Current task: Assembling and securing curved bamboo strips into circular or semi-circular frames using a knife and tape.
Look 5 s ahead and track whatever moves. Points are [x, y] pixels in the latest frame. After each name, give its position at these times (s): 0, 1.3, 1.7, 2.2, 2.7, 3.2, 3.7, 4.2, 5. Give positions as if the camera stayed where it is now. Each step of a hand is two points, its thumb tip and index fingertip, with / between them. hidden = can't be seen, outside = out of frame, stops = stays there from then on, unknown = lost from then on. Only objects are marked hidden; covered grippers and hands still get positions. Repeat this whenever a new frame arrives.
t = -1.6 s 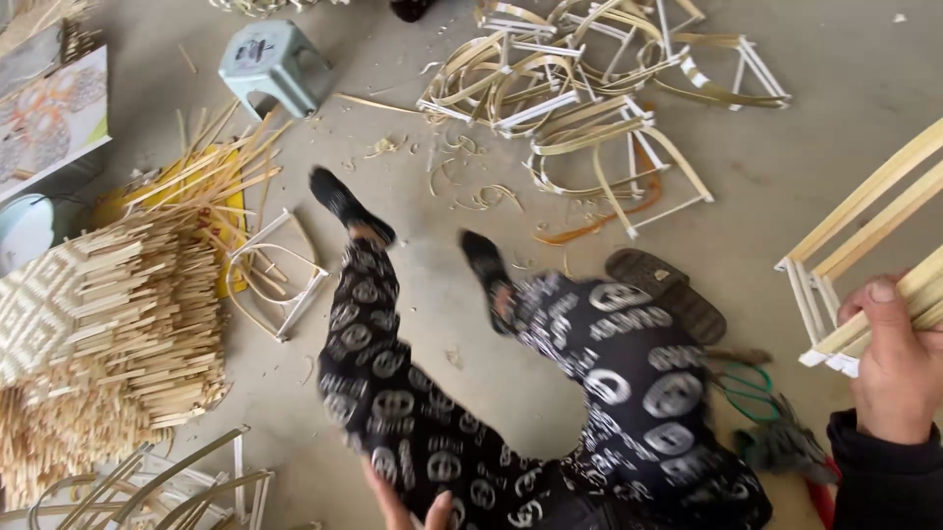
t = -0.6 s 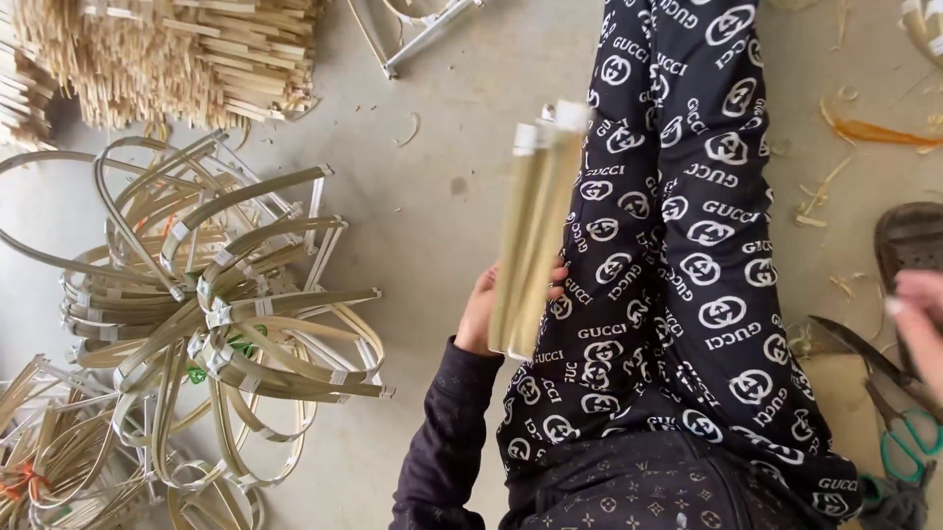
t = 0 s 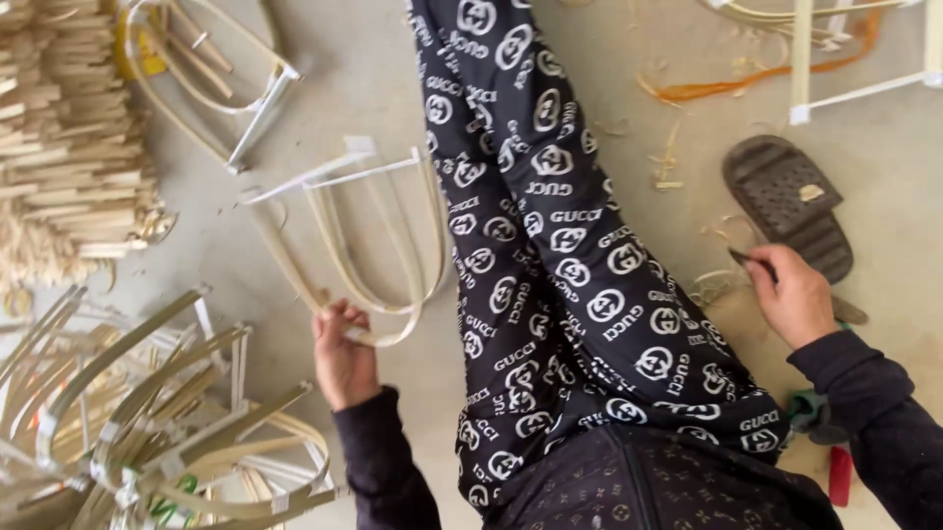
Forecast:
U-shaped bamboo frame with white taped crossbar: [346, 250] [556, 328] [579, 330] [588, 316] [636, 319] [655, 367] [664, 384] [652, 361] [637, 374]
knife with wooden handle: [796, 286] [680, 301] [683, 387] [670, 376] [616, 414] [601, 426] [643, 394] [608, 440] [634, 415]
left hand: [330, 313]/[326, 296] [467, 346]/[506, 340] [500, 346]/[522, 333] [524, 340]/[544, 326] [511, 325]/[536, 317] [524, 332]/[546, 328] [495, 366]/[516, 369] [515, 360]/[538, 360] [511, 389]/[533, 393]
right hand: [748, 267]/[753, 256] [606, 238]/[593, 238] [583, 317]/[554, 281] [586, 329]/[565, 306] [553, 394]/[533, 359] [550, 412]/[528, 350] [589, 372]/[561, 338] [562, 424]/[535, 375] [594, 402]/[569, 370]

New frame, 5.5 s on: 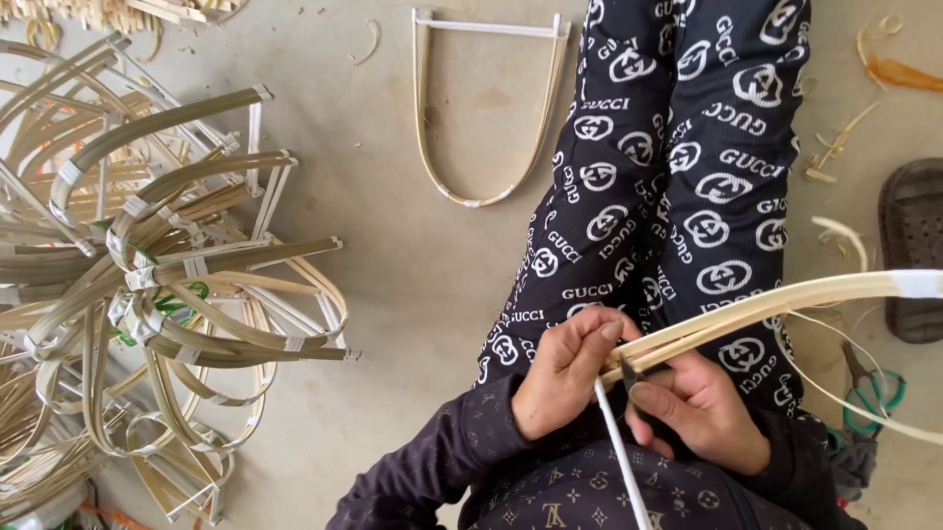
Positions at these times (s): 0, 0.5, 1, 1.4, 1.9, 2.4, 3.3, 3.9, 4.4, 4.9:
U-shaped bamboo frame with white taped crossbar: [774, 375] [754, 395] [783, 357] [759, 403] [732, 405] [750, 420] [679, 434] [652, 433] [589, 394] [594, 424]
knife with wooden handle: [660, 420] [712, 389] [658, 406] [651, 420] [658, 407] [672, 419] [650, 420] [653, 411] [666, 416] [655, 432]
left hand: [614, 327]/[634, 342] [564, 342]/[592, 352] [617, 324]/[648, 326] [575, 367]/[600, 370] [568, 373]/[590, 375] [599, 362]/[608, 372] [544, 401]/[544, 426] [521, 414]/[520, 448] [580, 352]/[606, 341] [572, 389]/[600, 373]
right hand: [640, 394]/[620, 339] [696, 350]/[675, 309] [645, 381]/[629, 327] [637, 391]/[616, 366] [638, 381]/[619, 363] [656, 385]/[639, 370] [635, 390]/[612, 373] [643, 384]/[627, 388] [628, 359]/[599, 340] [621, 391]/[598, 360]

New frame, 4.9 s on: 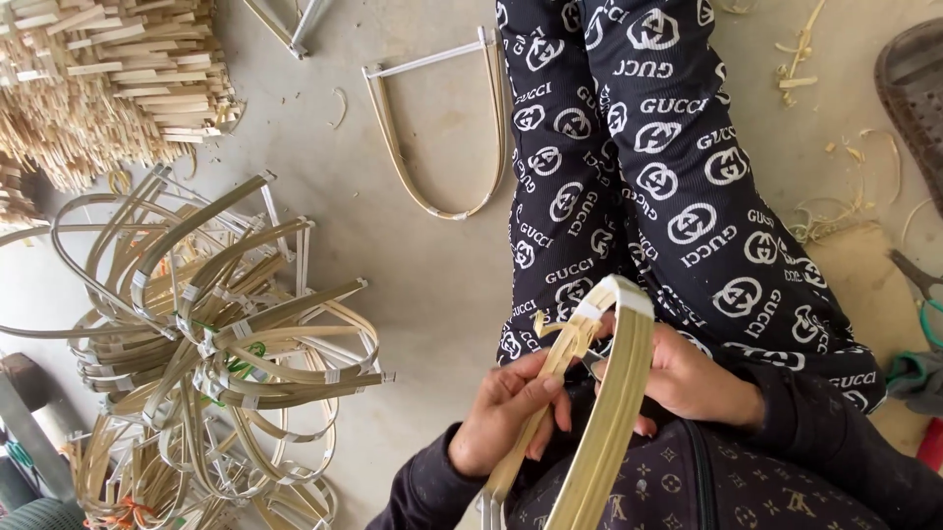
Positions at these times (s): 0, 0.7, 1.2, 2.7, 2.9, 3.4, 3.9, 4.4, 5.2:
U-shaped bamboo frame with white taped crossbar: [582, 405] [560, 381] [527, 337] [555, 287] [559, 286] [472, 227] [601, 232] [695, 245] [699, 135]
knife with wooden handle: [648, 400] [660, 364] [860, 363] [723, 269] [698, 281] [771, 229] [734, 333] [801, 273] [819, 323]
left hand: [551, 376]/[581, 355] [558, 351]/[583, 331] [541, 324]/[559, 337] [593, 299]/[613, 300] [596, 298]/[622, 296] [499, 215]/[506, 202] [511, 209]/[492, 204] [535, 245]/[539, 198] [589, 255]/[638, 243]
right hand: [604, 367]/[581, 342] [611, 377]/[607, 302] [796, 269]/[792, 192] [676, 266]/[645, 212] [662, 291]/[634, 217] [716, 204]/[739, 108] [682, 240]/[630, 197] [807, 178]/[765, 176] [782, 220]/[716, 175]

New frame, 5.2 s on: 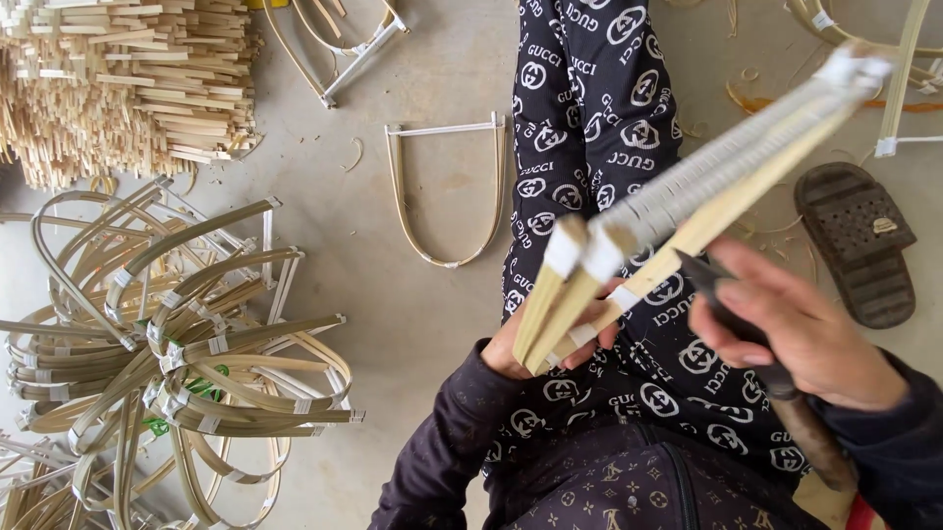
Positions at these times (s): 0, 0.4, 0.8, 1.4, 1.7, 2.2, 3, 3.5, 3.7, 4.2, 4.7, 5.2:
U-shaped bamboo frame with white taped crossbar: [678, 213] [678, 166] [612, 229] [670, 165] [745, 342] [599, 283] [602, 414] [673, 377] [686, 374] [667, 405] [637, 416] [630, 387]
knife with wooden handle: [769, 375] [787, 368] [749, 463] [772, 363] [701, 369] [707, 422] [634, 418] [619, 413] [618, 413] [619, 419] [614, 420] [603, 418]
left hand: [582, 300]/[623, 296] [527, 286]/[551, 234] [592, 293]/[601, 242] [549, 328]/[540, 258] [557, 318]/[587, 289] [565, 335]/[587, 321] [533, 428]/[545, 428] [539, 369]/[556, 372] [556, 360]/[577, 365] [538, 399]/[555, 405] [515, 428]/[533, 435] [532, 399]/[548, 410]
right hand: [740, 287]/[688, 248] [763, 275]/[711, 254] [722, 411]/[663, 365] [767, 280]/[714, 235] [665, 283]/[614, 266] [637, 353]/[618, 342] [601, 395]/[581, 376] [596, 395]/[578, 354] [599, 395]/[586, 346] [598, 402]/[584, 381] [600, 406]/[585, 392] [589, 410]/[574, 390]

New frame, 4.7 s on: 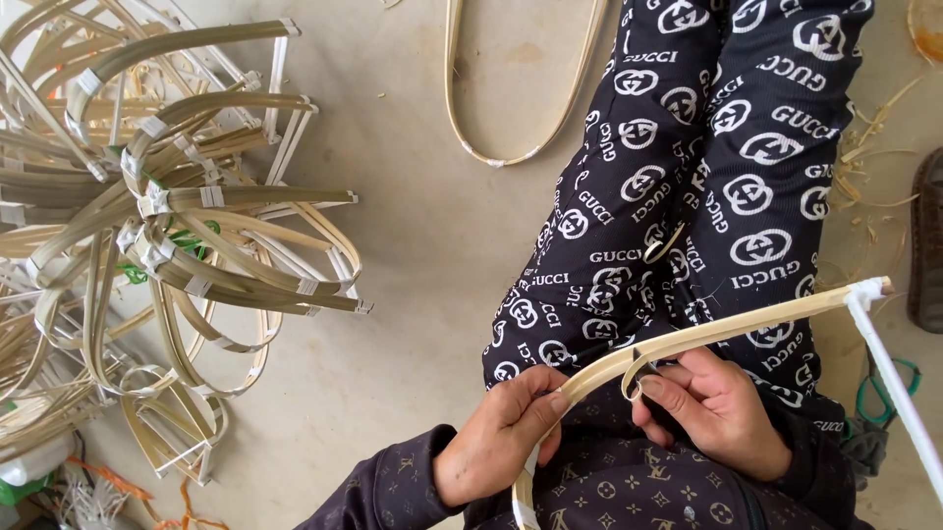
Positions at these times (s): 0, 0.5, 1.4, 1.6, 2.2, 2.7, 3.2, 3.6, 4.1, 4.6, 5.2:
U-shaped bamboo frame with white taped crossbar: [715, 420] [735, 387] [730, 398] [729, 403] [718, 394] [670, 425] [638, 425] [664, 420] [616, 435] [611, 439] [554, 245]
knife with wooden handle: [663, 405] [649, 399] [674, 400] [669, 398] [661, 395] [675, 407] [704, 402] [669, 404] [676, 405] [709, 392] [769, 284]
left hand: [561, 395]/[574, 404] [591, 370]/[601, 382] [616, 354]/[633, 363] [617, 363]/[632, 370] [604, 365]/[620, 367] [557, 400]/[575, 404] [588, 370]/[604, 382] [612, 375]/[622, 389] [558, 408]/[566, 423] [565, 391]/[576, 405] [618, 302]/[638, 304]
right hand: [652, 387]/[634, 366] [637, 388]/[621, 360] [665, 380]/[657, 349] [660, 380]/[653, 346] [653, 386]/[645, 340] [673, 382]/[656, 352] [705, 374]/[694, 328] [662, 386]/[648, 362] [688, 374]/[652, 376] [676, 381]/[668, 335] [737, 293]/[745, 229]

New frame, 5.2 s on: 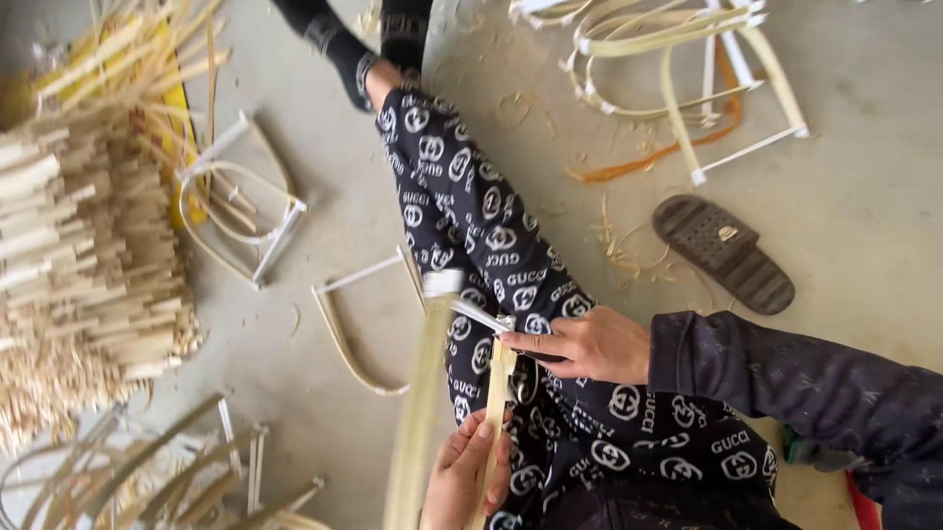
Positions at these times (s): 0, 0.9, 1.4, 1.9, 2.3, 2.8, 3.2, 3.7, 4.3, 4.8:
U-shaped bamboo frame with white taped crossbar: [457, 405] [495, 67] outside outside outside outside outside outside outside hidden
U-shaped bamboo frame with white taped crossbar: [376, 321] [376, 321] [376, 321] [347, 321] [431, 342] [467, 249] [490, 270] [530, 349] [476, 481] [437, 317]
knife with wooden handle: [553, 355] [662, 336] [676, 330] [650, 310] [642, 383] [646, 389] [641, 385] [638, 391] [655, 434] [652, 415]
left hand: [487, 425]/[505, 417] [474, 163]/[455, 135] [381, 309]/[341, 304] [345, 382]/[341, 378] [435, 376]/[439, 362] [389, 377]/[380, 361] [453, 411]/[414, 409] [456, 411]/[455, 364] [440, 394]/[450, 388] [453, 402]/[465, 384]
right hand: [550, 369]/[505, 336] [640, 343]/[645, 291] [645, 329]/[649, 287] [623, 312]/[624, 272] [600, 350]/[577, 298] [605, 341]/[572, 308] [603, 329]/[564, 299] [582, 326]/[544, 321] [572, 411]/[531, 396] [587, 377]/[561, 355]

